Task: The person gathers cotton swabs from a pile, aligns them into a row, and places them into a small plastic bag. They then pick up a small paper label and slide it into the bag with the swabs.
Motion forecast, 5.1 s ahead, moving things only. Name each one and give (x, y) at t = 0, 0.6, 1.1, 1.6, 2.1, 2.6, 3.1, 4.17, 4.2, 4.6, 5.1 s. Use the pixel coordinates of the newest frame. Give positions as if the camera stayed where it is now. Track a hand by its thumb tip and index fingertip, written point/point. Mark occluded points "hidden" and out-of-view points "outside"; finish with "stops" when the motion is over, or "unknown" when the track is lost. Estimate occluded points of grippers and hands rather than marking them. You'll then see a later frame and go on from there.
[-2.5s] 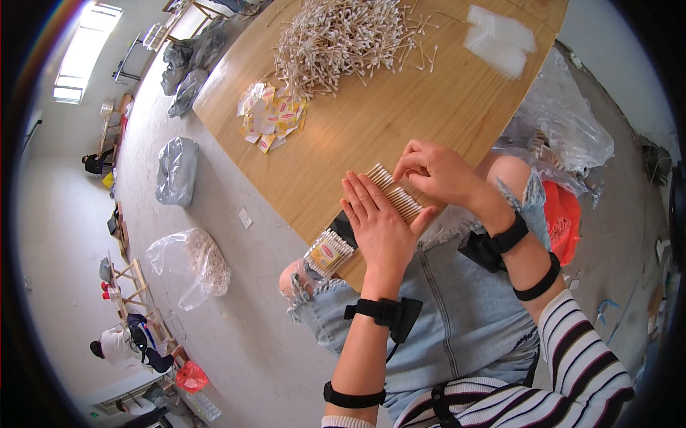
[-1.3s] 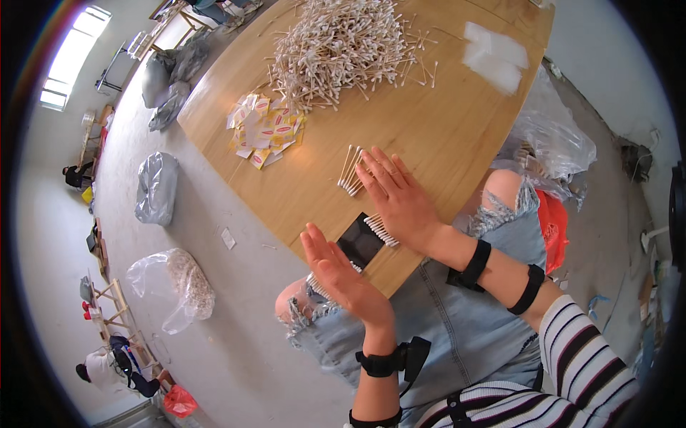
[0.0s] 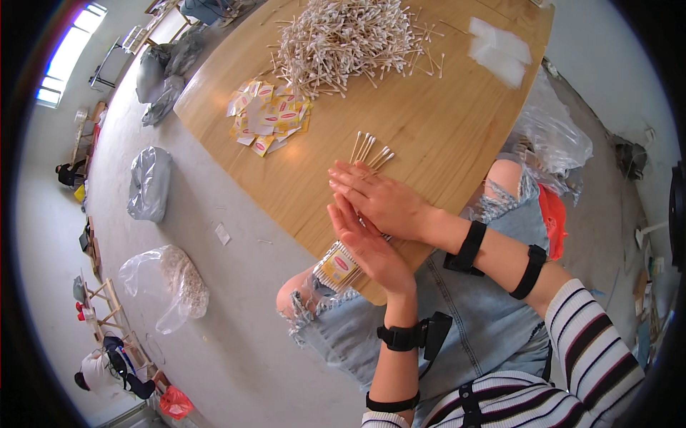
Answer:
row of cotton swabs: (370, 226) (380, 220) (375, 225) (367, 234) (355, 249) hidden hidden hidden hidden hidden hidden
row of cotton swabs: (370, 153) (370, 153) (370, 153) (370, 153) (370, 153) (370, 153) (382, 169) (393, 154) (390, 157) (389, 177) (392, 182)
left hand: (340, 240)/(331, 204) (349, 230)/(337, 202) (346, 240)/(330, 212) (299, 266)/(299, 261) (307, 256)/(331, 256) (308, 253)/(325, 259) (368, 187)/(347, 164) (365, 200)/(359, 192) (366, 208)/(361, 201) (364, 201)/(354, 197) (343, 219)/(343, 209)
right hand: (355, 208)/(334, 184) (369, 187)/(362, 152) (358, 195)/(344, 165) (353, 207)/(329, 185) (342, 221)/(318, 201) (311, 259)/(291, 230) (375, 189)/(362, 172) (381, 207)/(378, 202) (381, 208)/(377, 203) (372, 200)/(352, 174) (379, 188)/(376, 183)

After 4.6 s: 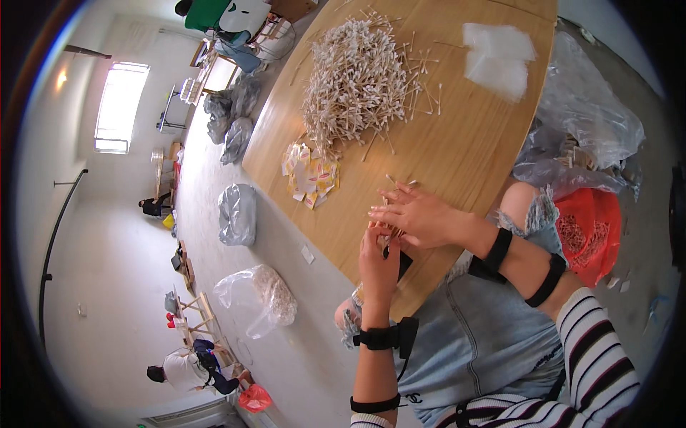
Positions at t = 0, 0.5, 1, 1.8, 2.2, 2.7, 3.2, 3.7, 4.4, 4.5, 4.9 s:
row of cotton swabs: (390, 227) (394, 230) (396, 229) (413, 231) (409, 224) (405, 222) (407, 227) (411, 230) (403, 215) (405, 216) (407, 225)
left hand: (392, 237)/(384, 234) (378, 251)/(378, 243) (368, 258)/(366, 254) (448, 247)/(399, 228) (443, 240)/(391, 224) (443, 243)/(393, 222) (436, 239)/(380, 218) (454, 241)/(397, 228) (439, 229)/(388, 209) (438, 230)/(388, 210) (439, 238)/(384, 215)
right hand: (401, 235)/(379, 216) (405, 224)/(402, 220) (414, 217)/(415, 219) (412, 189)/(406, 184) (417, 174)/(410, 167) (418, 173)/(411, 161) (413, 183)/(408, 174) (415, 184)/(409, 175) (416, 183)/(407, 175) (415, 187)/(408, 178) (413, 190)/(405, 184)

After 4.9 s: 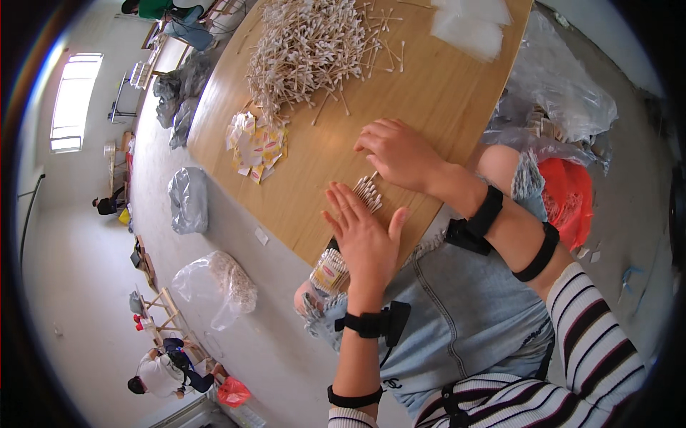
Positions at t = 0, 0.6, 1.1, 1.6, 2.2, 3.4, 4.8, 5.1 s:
row of cotton swabs: (367, 195) (369, 192) (363, 206) (365, 207) (376, 199) (375, 204) (384, 199) (382, 199)
left hand: (403, 209)/(339, 186) (414, 207)/(349, 187) (302, 247)/(299, 220) (306, 235)/(308, 204) (412, 208)/(345, 193) (409, 206)/(345, 194) (427, 213)/(363, 192) unknown
right hand: (370, 156)/(361, 150) (368, 156)/(361, 146) (362, 145)/(351, 143) (362, 157)/(345, 162) (364, 155)/(358, 149) (376, 182)/(374, 177) (397, 176)/(388, 173) (405, 187)/(399, 188)

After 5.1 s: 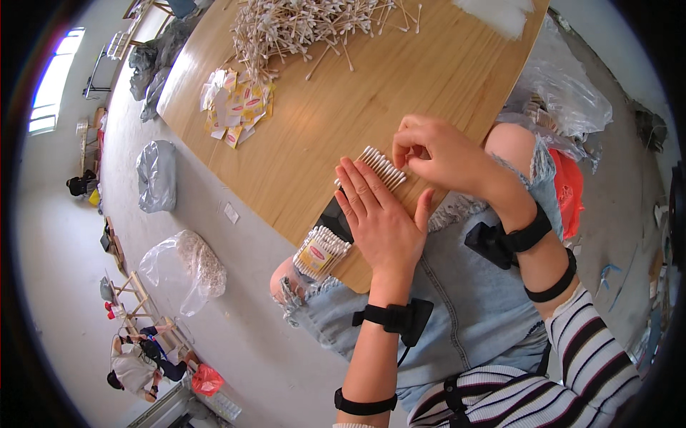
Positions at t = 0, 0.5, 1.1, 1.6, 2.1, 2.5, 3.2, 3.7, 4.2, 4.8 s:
row of cotton swabs: (379, 171) (377, 172) (379, 173) (378, 174) (379, 174) (381, 174) (385, 178) (385, 179) (369, 194) (355, 204)
single cotton swab: hidden hidden hidden hidden hidden hidden (359, 158) (348, 137) stops
right hand: (410, 158)/(403, 159) (417, 166)/(410, 172) (410, 160)/(405, 167) (404, 157)/(400, 164) (402, 153)/(394, 159) (401, 151)/(389, 154) (401, 152)/(385, 151) (376, 150)/(370, 143) (360, 149)/(352, 118) (339, 176)/(314, 148)

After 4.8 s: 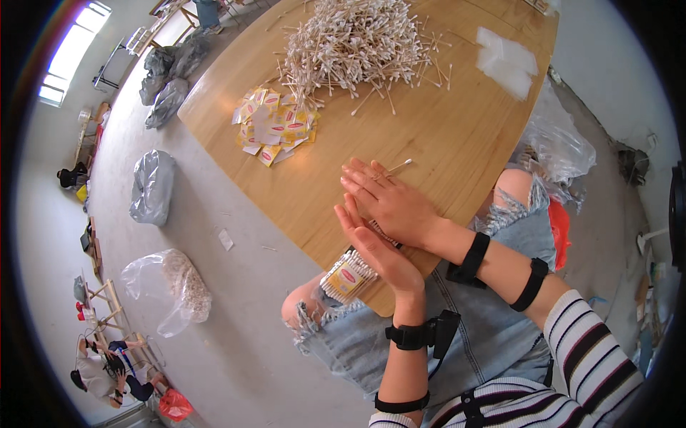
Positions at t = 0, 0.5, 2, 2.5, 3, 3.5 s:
row of cotton swabs: (384, 232) (379, 239) (390, 225) (390, 225) (392, 216) hidden
single thin cotton swab: hidden hidden (411, 225) (412, 224) (413, 223) (504, 193)
left hand: (351, 231)/(339, 205) (308, 268)/(313, 268) (352, 246)/(332, 222) (366, 235)/(336, 218) (436, 234)/(375, 213) unknown
right hand: (371, 205)/(352, 177) (361, 215)/(340, 191) (417, 172)/(398, 161) (414, 196)/(408, 183) (427, 222)/(413, 205) (526, 194)/(524, 183)

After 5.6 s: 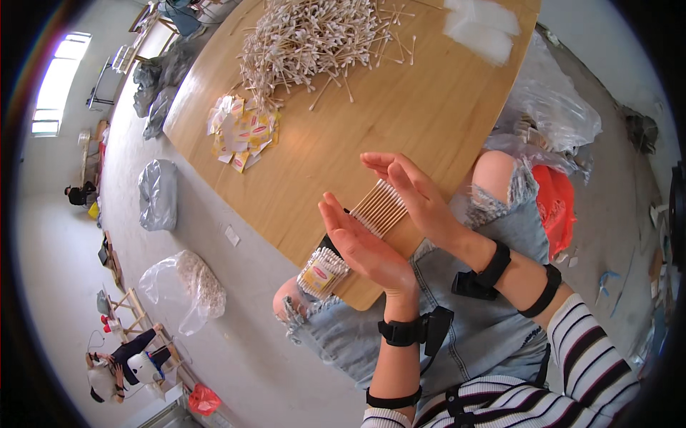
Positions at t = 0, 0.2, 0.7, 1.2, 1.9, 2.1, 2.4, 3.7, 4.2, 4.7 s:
small plastic swab bag with yellow label: (323, 273) (323, 273) (323, 273) (323, 273) (330, 266) (328, 266) (323, 270) (315, 272) (324, 320) (359, 244)
row of cotton swabs: (378, 209) (379, 213) (374, 220) (375, 221) (344, 249) (342, 254) hidden hidden hidden hidden
left hand: (333, 235)/(322, 203) (328, 237)/(322, 205) (336, 257)/(329, 221) (280, 289)/(266, 273) (297, 263)/(322, 273) (296, 263)/(321, 273) (295, 263)/(320, 273) (321, 264)/(305, 254) (311, 296)/(299, 290) (338, 240)/(340, 230)
right hand: (394, 165)/(367, 160) (385, 166)/(363, 163) (357, 192)/(340, 163) (358, 194)/(338, 168) (327, 225)/(300, 207) (322, 232)/(296, 215) (311, 251)/(286, 233) (351, 227)/(328, 228) (339, 294)/(309, 285) (349, 222)/(340, 230)

